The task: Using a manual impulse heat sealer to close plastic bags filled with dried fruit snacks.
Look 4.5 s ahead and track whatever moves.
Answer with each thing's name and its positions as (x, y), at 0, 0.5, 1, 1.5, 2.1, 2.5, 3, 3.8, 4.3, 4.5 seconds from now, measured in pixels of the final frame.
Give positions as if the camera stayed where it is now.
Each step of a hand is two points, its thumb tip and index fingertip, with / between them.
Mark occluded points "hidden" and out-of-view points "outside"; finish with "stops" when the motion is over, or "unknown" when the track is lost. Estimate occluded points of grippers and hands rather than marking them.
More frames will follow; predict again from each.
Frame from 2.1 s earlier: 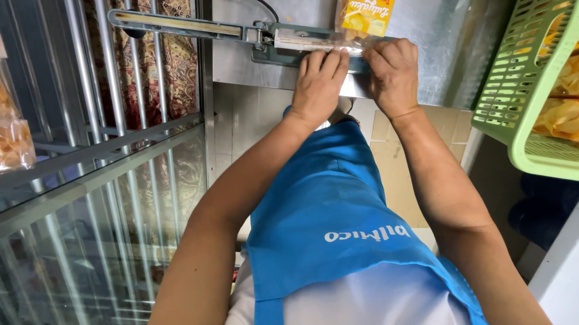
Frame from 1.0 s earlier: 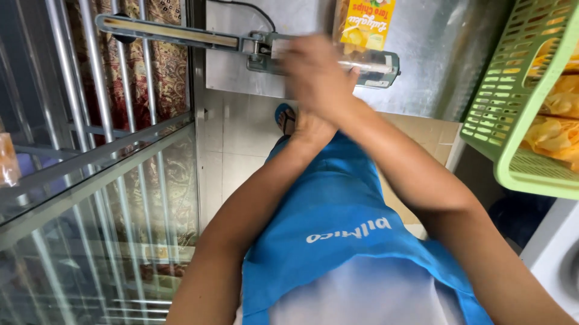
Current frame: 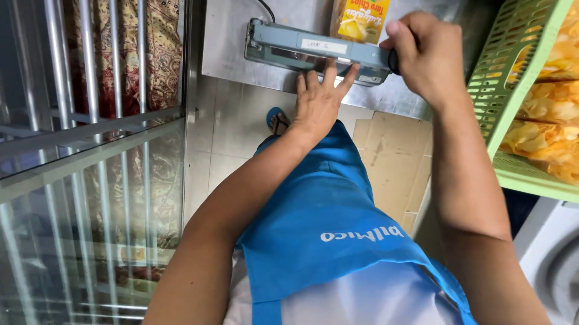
heat sealer lever arm: (326, 46) (324, 50) (324, 49) (325, 48) (325, 48) (325, 47) (325, 48) outside (182, 18) (181, 16)
yellow-labelled bag of taro chips: (361, 14) (360, 18) (360, 19) (361, 20) (364, 15) (364, 15) (364, 15) outside (365, 7) (368, 0)
left hand: (328, 91)/(357, 65) (328, 94)/(355, 68) (331, 95)/(356, 68) (333, 95)/(357, 67) (336, 92)/(356, 67) (336, 90)/(357, 68) (335, 90)/(357, 67) (331, 91)/(354, 64) (330, 98)/(338, 83) (326, 101)/(341, 75)
right hand: (391, 24)/(390, 41) (382, 21)/(392, 31) (384, 23)/(391, 31) (385, 24)/(391, 30) (387, 23)/(392, 32) (388, 24)/(392, 31) (388, 23)/(389, 31) (282, 9)/(285, 17) (236, 44)/(224, 22) (355, 55)/(350, 51)

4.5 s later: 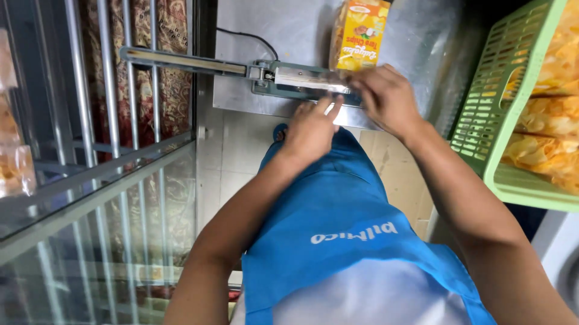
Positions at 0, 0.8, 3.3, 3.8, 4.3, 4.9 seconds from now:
left hand: (328, 124)/(340, 99) (372, 49)/(343, 10) unknown
right hand: (352, 85)/(347, 81) (371, 94)/(363, 85) (454, 151)/(453, 147) (562, 82)/outside unknown

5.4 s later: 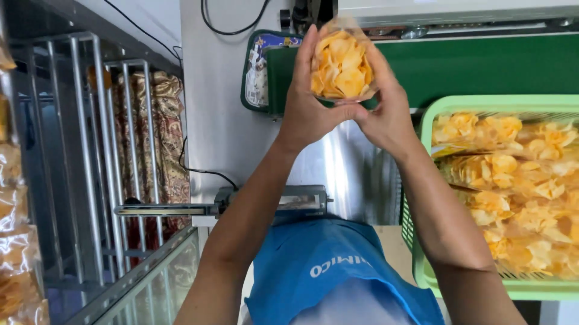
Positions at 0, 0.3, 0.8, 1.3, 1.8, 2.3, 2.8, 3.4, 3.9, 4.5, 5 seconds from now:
yellow-labelled bag of taro chips: (342, 65) (343, 61) (347, 89) (345, 89) (346, 70) (335, 61) (338, 67) (336, 66) (342, 89) (331, 89) (331, 83)
left hand: (365, 104)/(315, 27) (353, 112)/(316, 32) (360, 122)/(340, 51) (356, 120)/(336, 55) (346, 106)/(327, 37) (335, 93)/(309, 51) (331, 89)/(326, 76) (329, 86)/(330, 80) (340, 93)/(337, 95) (331, 82)/(322, 84) (335, 87)/(324, 89)
right hand: (340, 98)/(361, 37) (346, 98)/(366, 54) (372, 72)/(391, 14) (370, 69)/(381, 35) (406, 61)/(410, 23) (346, 90)/(358, 52) (349, 85)/(361, 64) (344, 87)/(347, 79) (347, 98)/(350, 96) (339, 91)/(344, 88) (338, 93)/(342, 87)

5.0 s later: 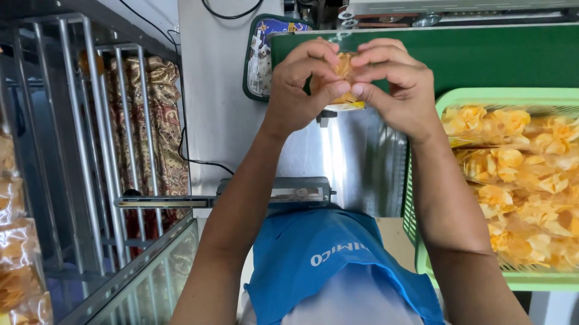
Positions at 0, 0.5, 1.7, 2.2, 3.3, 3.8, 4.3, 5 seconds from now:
yellow-labelled bag of taro chips: (343, 79) (351, 77) (356, 81) (357, 81) (354, 76) (357, 82) (345, 130) (288, 195)
left hand: (347, 84)/(336, 86) (332, 72)/(332, 52) (349, 63)/(344, 58) (353, 68)/(351, 72) (347, 57)/(350, 53) (350, 61)/(351, 55) (337, 118)/(338, 117) (275, 160)/(275, 163)
right hand: (350, 90)/(354, 83) (364, 83)/(368, 75) (364, 70)/(373, 66) (366, 71)/(395, 42) (375, 57)/(374, 53) (385, 59)/(380, 58) (367, 124)/(362, 118) (305, 168)/(300, 168)

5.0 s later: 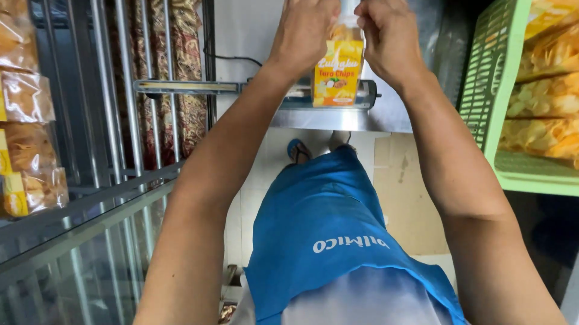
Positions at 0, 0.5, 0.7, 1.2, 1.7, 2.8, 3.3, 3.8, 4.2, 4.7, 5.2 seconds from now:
heat sealer lever arm: (194, 88) (194, 88) (194, 88) (194, 88) (194, 88) (194, 88) (194, 88) (202, 88) (287, 86) (312, 88) (312, 88)
yellow-labelled bag of taro chips: (338, 67) (343, 34) (340, 44) (335, 57) (335, 63) (333, 60) (335, 56) stops
left hand: (326, 20)/(329, 19) (319, 42)/(327, 37) (322, 66)/(326, 64) (318, 85)/(323, 87) (318, 97)/(321, 93) (323, 121)/(336, 94) (326, 123)/(332, 104) (330, 132)/(336, 115) (323, 122)/(339, 93) stops

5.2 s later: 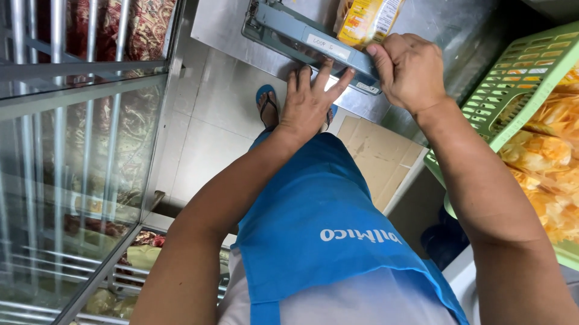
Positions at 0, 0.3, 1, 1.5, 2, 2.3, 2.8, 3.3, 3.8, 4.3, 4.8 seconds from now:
heat sealer lever arm: (327, 48) (326, 44) (326, 43) (327, 45) (326, 46) (325, 48) (319, 43) outside outside stops
yellow-labelled bag of taro chips: (368, 17) (370, 18) (372, 15) (370, 16) (369, 18) (367, 20) outside (375, 4) (363, 9) (374, 13) (374, 12)
left hand: (320, 94)/(351, 70) (322, 94)/(350, 70) (322, 86)/(351, 72) (325, 88)/(351, 71) (327, 89)/(351, 71) (325, 90)/(351, 72) (322, 96)/(353, 67) (313, 93)/(328, 85) (321, 77)/(334, 44) (382, 10)/outside (386, 12)/outside
right hand: (373, 47)/(388, 60) (376, 47)/(387, 62) (383, 46)/(387, 61) (385, 46)/(388, 61) (388, 44)/(389, 62) (391, 43)/(392, 64) (420, 37)/(414, 20) (162, 6)/outside (347, 68)/(347, 62) (366, 77)/(366, 65) (371, 79)/(366, 70)

